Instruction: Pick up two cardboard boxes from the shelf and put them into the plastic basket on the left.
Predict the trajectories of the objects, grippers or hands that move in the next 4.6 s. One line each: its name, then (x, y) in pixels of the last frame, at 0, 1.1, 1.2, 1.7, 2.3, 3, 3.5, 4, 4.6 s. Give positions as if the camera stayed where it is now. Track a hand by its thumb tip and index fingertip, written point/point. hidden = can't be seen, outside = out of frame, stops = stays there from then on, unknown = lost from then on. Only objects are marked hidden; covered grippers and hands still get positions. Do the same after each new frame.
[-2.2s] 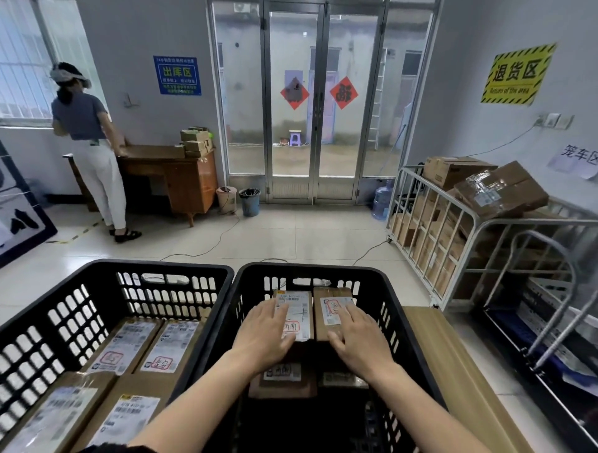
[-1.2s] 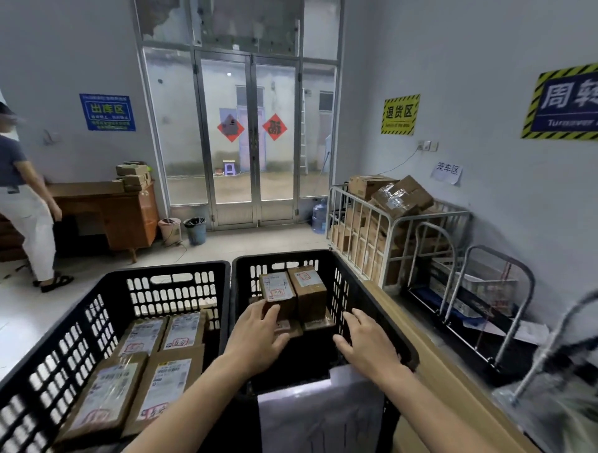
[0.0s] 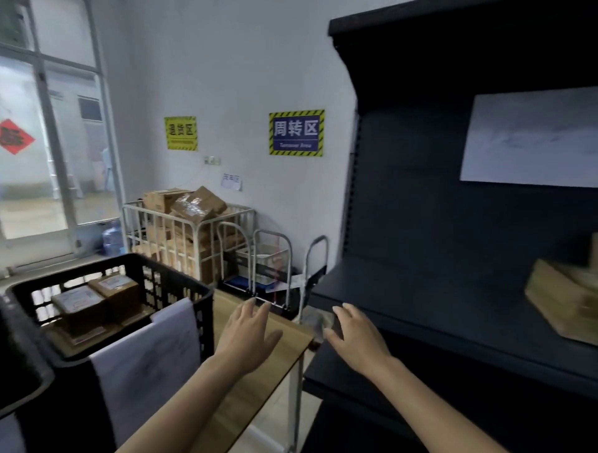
small cardboard box with orange tape: hidden outside outside outside outside (587, 233) (493, 282) (508, 283) (508, 283)
large cardboard box with pen-marked label: (565, 299) (565, 299) (565, 299) (565, 299) (565, 299) (565, 299) (565, 299) (565, 299) (593, 306)
left hand: (283, 324)/(268, 293) outside/(567, 291) outside/(580, 283) outside outside/(587, 240) (545, 254)/(548, 248) (469, 304)/(468, 280) (508, 278)/(489, 242) (578, 286)/(583, 297)
right hand: (324, 323)/(333, 300) outside outside outside outside outside (509, 313)/(507, 285) (561, 290)/(571, 257) outside

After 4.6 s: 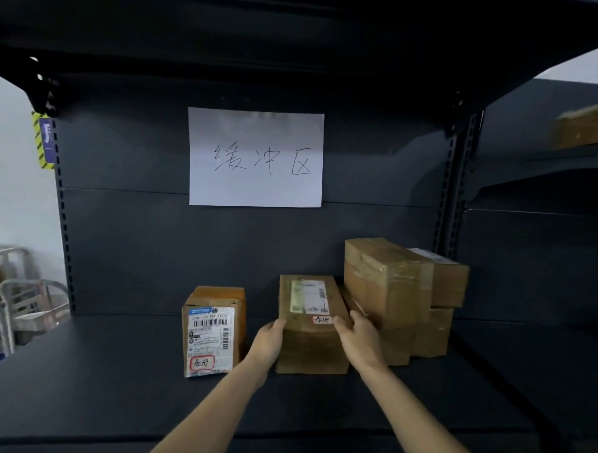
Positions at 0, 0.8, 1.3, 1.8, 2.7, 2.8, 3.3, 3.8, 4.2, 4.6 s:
small cardboard box with orange tape: (214, 332) (214, 332) (214, 332) (206, 330) (201, 318) (202, 318) (181, 343) outside hidden hidden
large cardboard box with pen-marked label: (312, 323) (305, 318) (299, 317) (279, 311) (276, 296) (279, 295) (271, 308) (147, 344) outside hidden
left hand: (283, 315)/(295, 322) (273, 373)/(268, 319) (248, 377)/(241, 338) (196, 373)/(173, 324) (201, 362)/(191, 315) (203, 363)/(189, 312) (178, 394)/(159, 337) outside unknown
right hand: (333, 315)/(348, 306) (327, 369)/(337, 330) (318, 374)/(329, 334) (296, 361)/(304, 325) (296, 340)/(303, 306) (299, 341)/(303, 307) (296, 354)/(299, 319) (189, 392)/(188, 352) outside unknown

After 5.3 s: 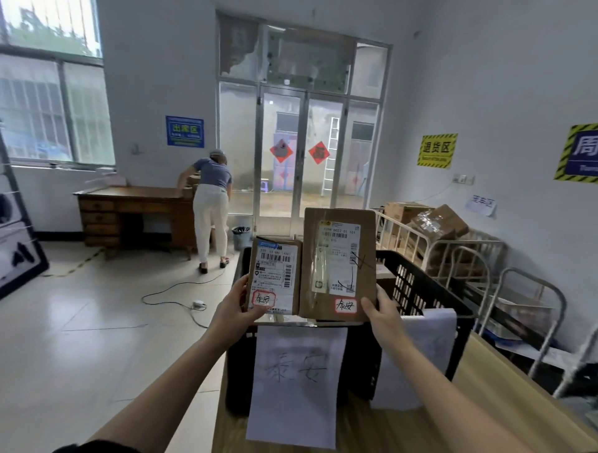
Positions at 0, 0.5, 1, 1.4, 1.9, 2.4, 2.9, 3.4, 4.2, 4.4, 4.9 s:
small cardboard box with orange tape: (274, 276) (274, 261) (262, 281) (257, 287) stops
large cardboard box with pen-marked label: (338, 265) (316, 252) (296, 277) (289, 285) stops
left hand: (268, 308)/(256, 274) (269, 277)/(264, 265) (258, 287)/(251, 285) (251, 286)/(246, 287) (249, 284)/(246, 288) (268, 284)/(265, 277) (267, 288)/(265, 278) (272, 284)/(263, 270) (287, 305)/(277, 282) (308, 329)/(299, 301) (410, 375)/(401, 334)
right hand: (361, 297)/(358, 280) (335, 262)/(331, 258) (314, 278)/(311, 279) (307, 281)/(302, 283) (304, 281)/(302, 283) (291, 279)/(291, 279) (290, 281)/(290, 281) (297, 275)/(296, 270) (322, 309)/(328, 291) (347, 336)/(355, 314) (489, 402)/(500, 373)

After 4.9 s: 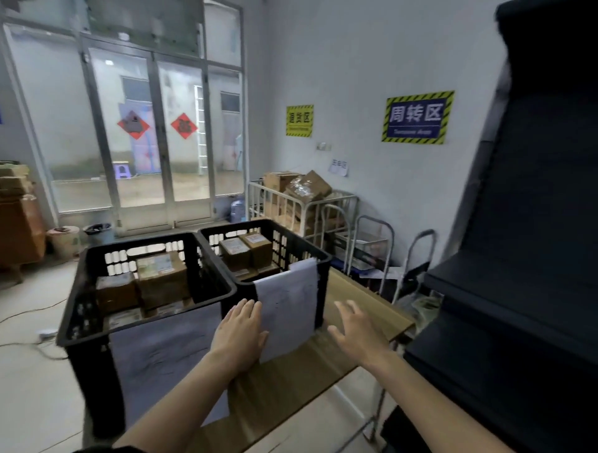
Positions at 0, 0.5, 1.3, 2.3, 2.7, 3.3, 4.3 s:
left hand: (270, 324)/(260, 291) (442, 329)/(427, 289) outside outside outside outside outside
right hand: (327, 322)/(335, 298) (535, 342)/(540, 313) outside outside outside outside outside

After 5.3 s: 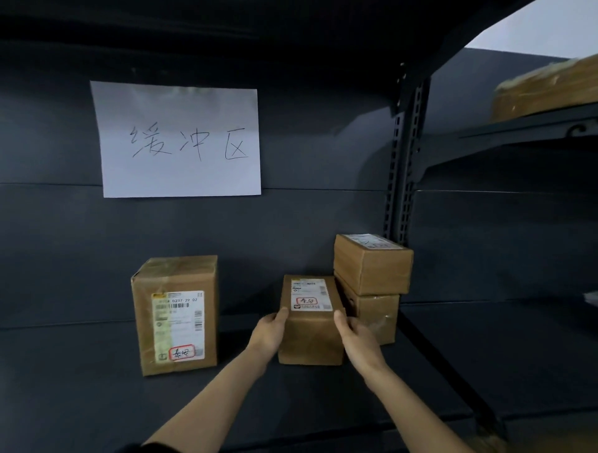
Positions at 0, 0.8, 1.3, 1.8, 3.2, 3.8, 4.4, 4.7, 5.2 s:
cardboard box with yellowish tape over label: (177, 315) (177, 315) (177, 315) (177, 315) (177, 315) (190, 310) (180, 310) (163, 336) outside
cardboard box with white label: (310, 319) (291, 308) (269, 299) (266, 295) (273, 301) (263, 299) (262, 308) (260, 324) (166, 389)
left hand: (285, 305)/(285, 313) (265, 358)/(257, 316) (219, 375)/(206, 340) (209, 373)/(203, 351) (179, 373)/(166, 348) (177, 364)/(164, 322) (169, 364)/(158, 320) (148, 405)/(138, 349) outside
right hand: (335, 310)/(330, 317) (307, 354)/(321, 317) (281, 347)/(298, 315) (281, 350)/(295, 320) (280, 347)/(295, 312) (270, 350)/(284, 300) (266, 339)/(280, 306) (267, 365)/(282, 320) (184, 442)/(203, 382)

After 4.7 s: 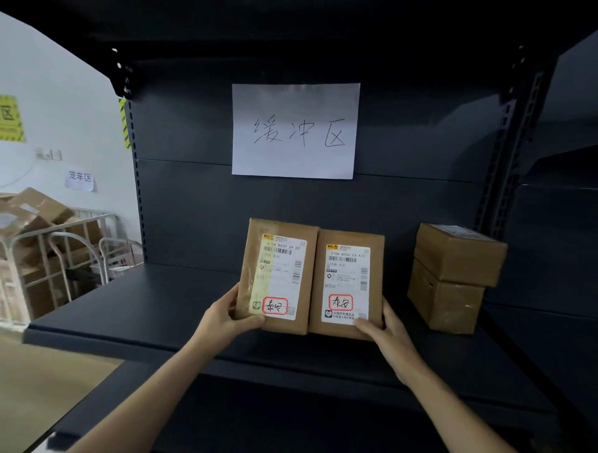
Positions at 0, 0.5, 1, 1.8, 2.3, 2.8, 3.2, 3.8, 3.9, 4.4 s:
cardboard box with yellowish tape over label: (277, 276) (185, 314) outside hidden hidden hidden hidden hidden hidden hidden
cardboard box with white label: (347, 285) (285, 305) (73, 352) outside hidden hidden outside outside outside outside
left hand: (265, 321)/(256, 285) (171, 385)/(166, 330) outside unknown
right hand: (350, 318)/(365, 287) (293, 347)/(310, 309) (89, 403)/(103, 352) unknown

